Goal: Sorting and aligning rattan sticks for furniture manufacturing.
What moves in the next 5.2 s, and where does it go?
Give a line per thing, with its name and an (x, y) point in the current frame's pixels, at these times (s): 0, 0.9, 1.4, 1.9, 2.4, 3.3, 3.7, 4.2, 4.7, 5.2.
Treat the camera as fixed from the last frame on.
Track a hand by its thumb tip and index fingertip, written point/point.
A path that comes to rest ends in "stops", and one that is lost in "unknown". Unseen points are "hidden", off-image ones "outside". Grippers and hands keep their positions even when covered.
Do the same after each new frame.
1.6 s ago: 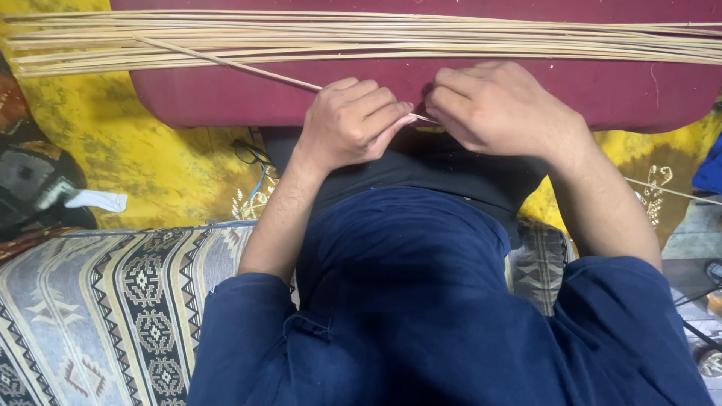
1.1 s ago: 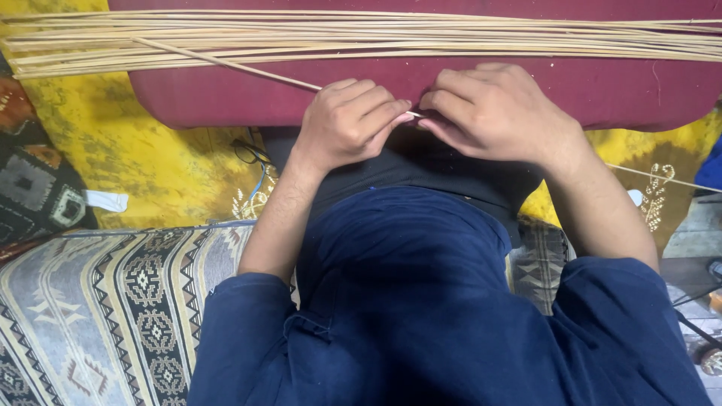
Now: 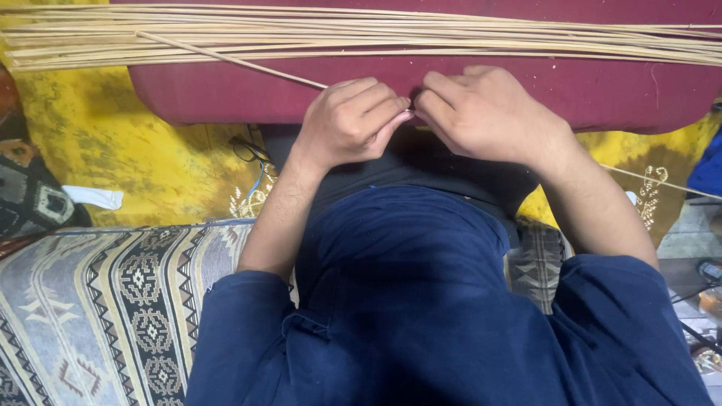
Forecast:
long thin rattan stick: (424, 115) (429, 113) (438, 114) (443, 116) (438, 119) (423, 129) (430, 124) (437, 115) (439, 107) (437, 104)
left hand: (408, 106)/(398, 109) (381, 106)/(391, 106) (385, 106)/(389, 110) (390, 102)/(396, 109) (392, 101)/(396, 109) (378, 128)/(405, 124) (419, 111)/(416, 120) (400, 103)/(404, 108) (393, 86)/(391, 90) (411, 99)/(408, 98)
right hand: (412, 109)/(434, 105) (432, 96)/(435, 109) (420, 102)/(435, 110) (426, 111)/(428, 106) (420, 122)/(424, 113) (427, 122)/(434, 128) (432, 112)/(444, 127) (463, 85)/(451, 75) (442, 112)/(451, 103) (439, 107)/(446, 104)

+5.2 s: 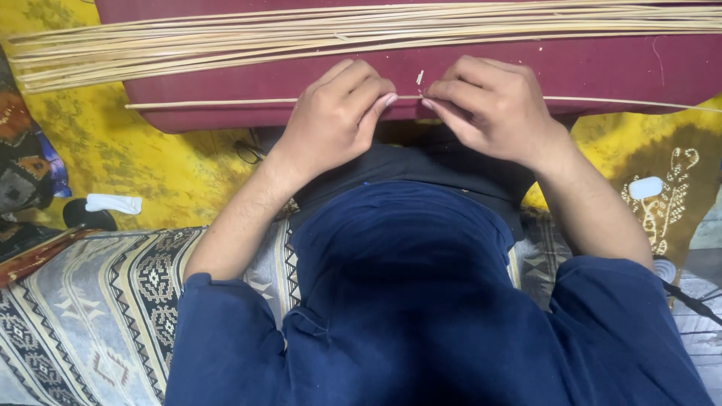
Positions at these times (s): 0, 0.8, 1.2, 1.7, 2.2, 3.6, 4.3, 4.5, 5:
long thin rattan stick: (420, 97) (413, 110) (415, 117) (416, 117) (428, 123) (427, 121) (420, 100) (418, 102) (428, 138)
left hand: (391, 94)/(389, 93) (384, 99)/(383, 106) (381, 108)/(377, 114) (395, 114)/(388, 116) (412, 121)/(405, 119) (402, 105)/(396, 105) (388, 98)/(379, 96) (382, 99)/(372, 101) (415, 134)/(408, 134)
right hand: (423, 99)/(431, 96) (444, 99)/(441, 97) (437, 124)/(456, 100) (442, 114)/(450, 115) (442, 113)/(447, 121) (439, 121)/(445, 119) (434, 96)/(446, 97) (435, 98)/(447, 102) (440, 136)/(451, 135)

